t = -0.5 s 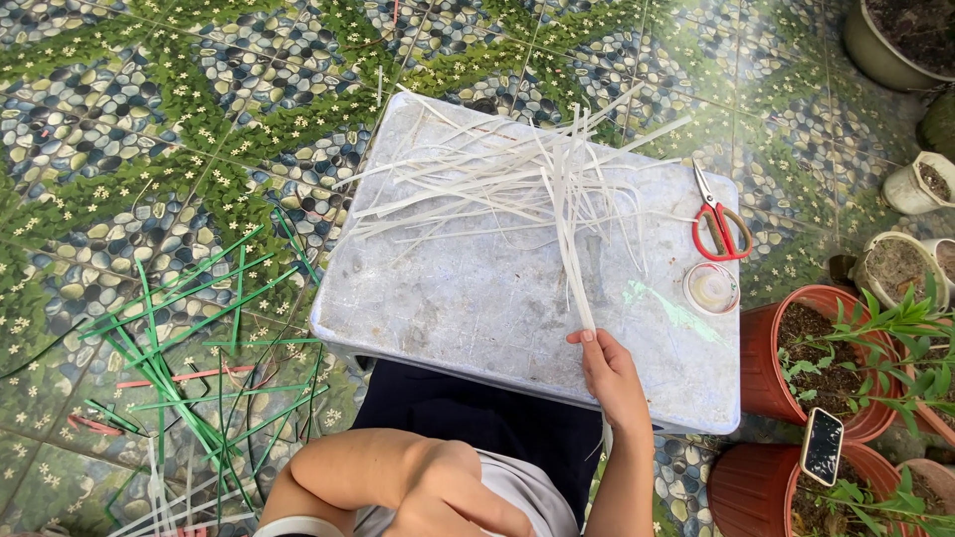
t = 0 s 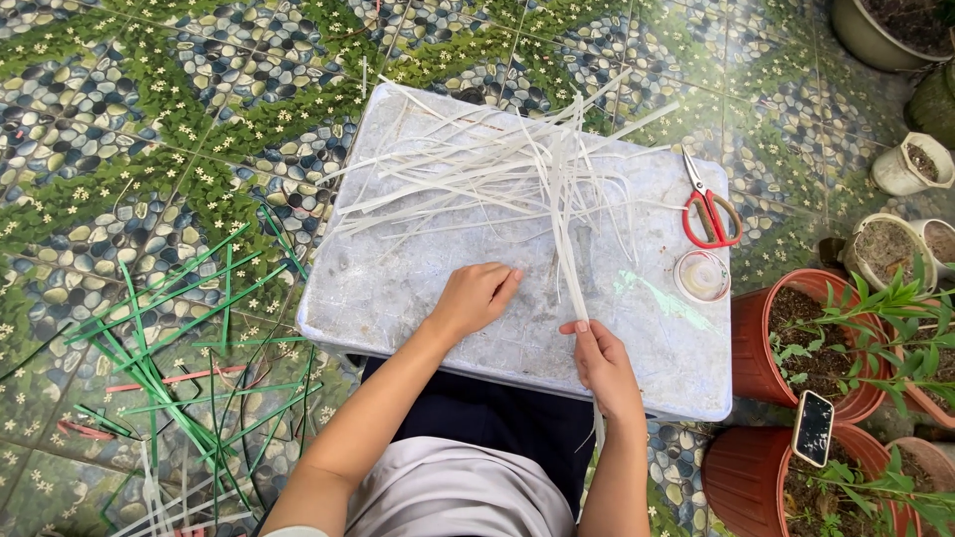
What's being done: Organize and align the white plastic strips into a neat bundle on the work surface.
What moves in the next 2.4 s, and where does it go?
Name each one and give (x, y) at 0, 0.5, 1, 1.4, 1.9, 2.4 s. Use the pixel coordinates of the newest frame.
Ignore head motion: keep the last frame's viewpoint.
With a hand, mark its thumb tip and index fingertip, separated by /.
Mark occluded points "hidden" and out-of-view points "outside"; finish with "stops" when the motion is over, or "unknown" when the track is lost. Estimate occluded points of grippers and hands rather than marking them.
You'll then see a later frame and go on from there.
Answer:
bundle of white plastic strips: (569, 261) (541, 261) (492, 264) (493, 266) (479, 269) (478, 267)
left hand: (520, 274)/(497, 298) (527, 282)/(517, 282) (504, 266)/(491, 281) (502, 262)/(492, 278) (493, 255)/(490, 274) (479, 254)/(493, 271)
right hand: (583, 323)/(562, 331) (562, 325)/(540, 331) (516, 336)/(500, 340) (523, 334)/(503, 340) (518, 333)/(502, 332) (525, 328)/(514, 324)

